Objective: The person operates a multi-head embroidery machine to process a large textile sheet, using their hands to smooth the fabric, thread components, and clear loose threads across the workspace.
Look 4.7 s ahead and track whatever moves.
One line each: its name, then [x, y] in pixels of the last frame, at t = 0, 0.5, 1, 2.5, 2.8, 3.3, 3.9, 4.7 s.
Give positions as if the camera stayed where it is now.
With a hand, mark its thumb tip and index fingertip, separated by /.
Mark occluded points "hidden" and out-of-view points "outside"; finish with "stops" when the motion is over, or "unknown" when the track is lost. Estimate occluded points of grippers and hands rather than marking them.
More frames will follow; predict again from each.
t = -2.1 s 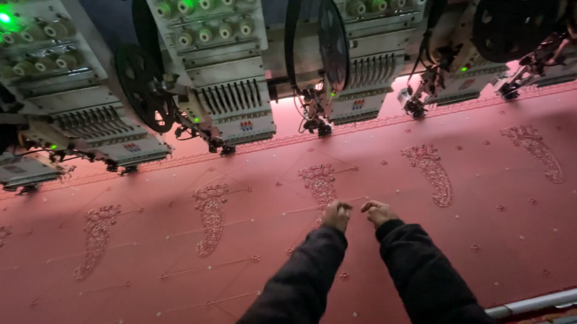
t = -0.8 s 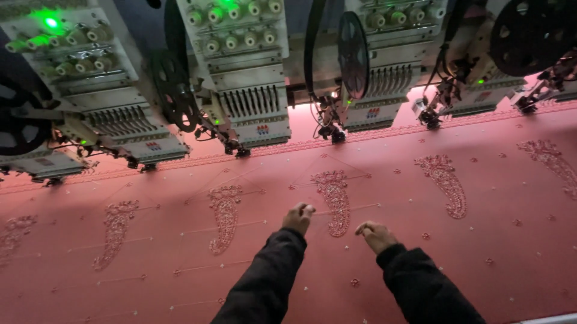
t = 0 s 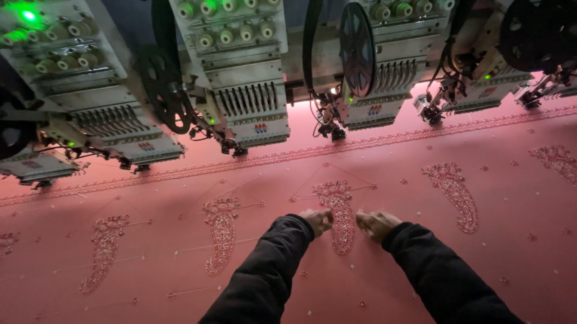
left hand: [332, 227]/[329, 223] [307, 275]/[311, 268] [269, 266]/[274, 263] [294, 272]/[300, 267] [304, 279]/[302, 276] [311, 294]/[312, 291] [315, 263]/[309, 259] [330, 271]/[329, 278]
right hand: [362, 227]/[352, 219] [337, 284]/[332, 287] [300, 256]/[295, 258] [289, 247]/[283, 250] [294, 260]/[301, 260] [326, 286]/[317, 281] [326, 256]/[322, 257] [338, 253]/[335, 248]

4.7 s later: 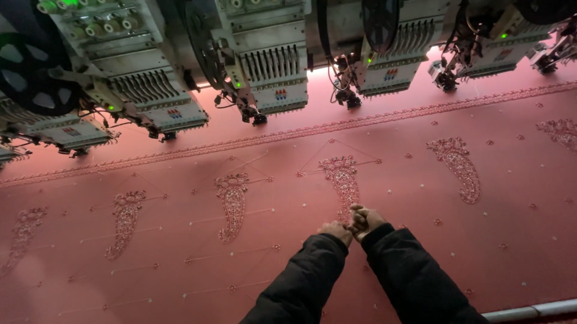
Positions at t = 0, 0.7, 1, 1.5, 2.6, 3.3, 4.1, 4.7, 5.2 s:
left hand: [348, 226]/[347, 233] [349, 210]/[351, 209] [364, 212]/[368, 207] [357, 198]/[365, 205] [398, 184]/[397, 191] [370, 194]/[374, 191] [328, 168]/[324, 162] [324, 187]/[326, 181] [308, 215]/[314, 207]
right hand: [356, 210]/[353, 205] [353, 211]/[351, 223] [363, 197]/[361, 206] [388, 171]/[382, 177] [385, 168]/[379, 168] [386, 183]/[377, 183] [347, 169]/[349, 162] [345, 187]/[342, 186] [337, 215]/[323, 213]

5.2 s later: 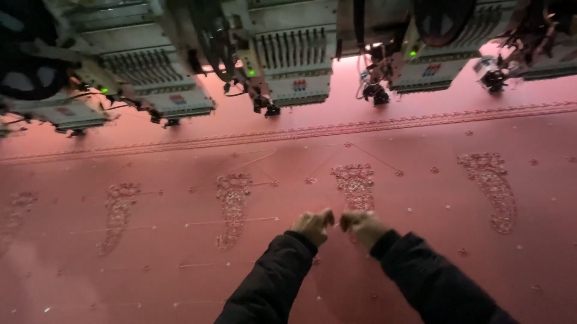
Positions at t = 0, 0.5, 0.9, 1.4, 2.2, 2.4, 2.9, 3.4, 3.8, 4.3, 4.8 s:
bunch of loose pink threads: hidden hidden hidden hidden [335, 205] [354, 199] [362, 179] [368, 162] [365, 172] hidden hidden
left hand: [323, 227]/[330, 218] [321, 178]/[315, 171] [321, 172]/[321, 177] [323, 171]/[318, 170] [334, 224]/[334, 207] [350, 220]/[351, 219] [352, 168]/[354, 160] [361, 163]/[365, 157] [351, 182]/[356, 175] [351, 198]/[352, 196] [339, 162]/[336, 148]
right hand: [356, 232]/[342, 229] [331, 160]/[326, 162] [328, 161]/[330, 167] [334, 149]/[329, 148] [339, 188]/[341, 194] [357, 184]/[363, 189] [359, 167]/[370, 159] [368, 169]/[370, 165] [369, 178]/[364, 184] [371, 198]/[364, 201] [353, 155]/[358, 145]

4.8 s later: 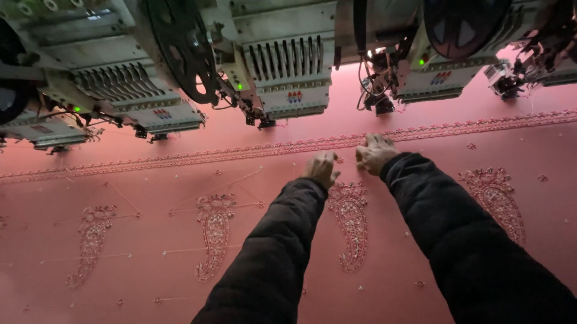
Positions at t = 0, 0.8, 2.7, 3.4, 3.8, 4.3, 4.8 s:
bunch of loose pink threads: hidden hidden [303, 166] [313, 205] [301, 233] [303, 263] [301, 295]
left hand: [341, 177]/[337, 162] [349, 165]/[352, 159] [283, 167]/[292, 170] [306, 204]/[306, 208] [290, 236]/[295, 229] [293, 312]/[302, 288] [250, 315]/[262, 306]
right hand: [355, 170]/[361, 159] [354, 165]/[352, 160] [308, 166]/[310, 165] [316, 200]/[312, 208] [310, 238]/[297, 230] [307, 305]/[299, 272] outside/[297, 290]

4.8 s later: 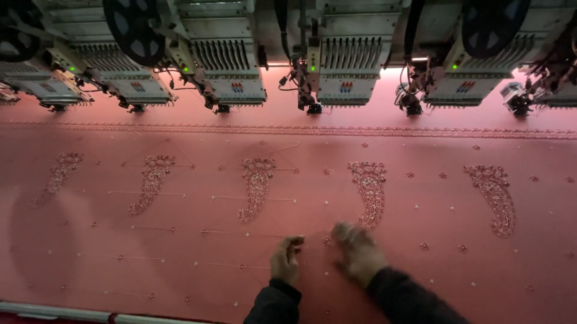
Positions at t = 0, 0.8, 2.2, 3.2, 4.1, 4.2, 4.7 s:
bunch of loose pink threads: [334, 234] [288, 251] [325, 264] outside outside outside outside
left hand: [291, 243]/[302, 238] [277, 251]/[285, 241] [322, 264]/[326, 262] outside outside outside outside
right hand: [331, 260]/[333, 227] [294, 282]/[294, 249] [324, 272]/[328, 261] outside outside outside outside

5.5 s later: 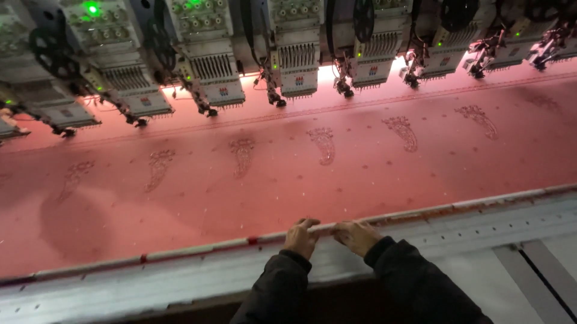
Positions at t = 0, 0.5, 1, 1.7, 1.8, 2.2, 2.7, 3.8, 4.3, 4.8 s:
left hand: [320, 228]/[319, 221] [305, 171]/[299, 162] [310, 135]/[299, 132] [297, 134]/[295, 133] [297, 131]/[294, 130] [298, 129]/[298, 128] [285, 138]/[286, 136] [286, 138]/[285, 135] [294, 139]/[293, 136] [308, 127]/[309, 122]
right hand: [336, 235]/[331, 230] [321, 168]/[318, 170] [321, 142]/[319, 141] [303, 131]/[302, 129] [302, 132]/[302, 131] [301, 128]/[302, 129] [306, 132]/[307, 132] [288, 140]/[288, 138] [309, 135]/[309, 135] [327, 113]/[327, 113]

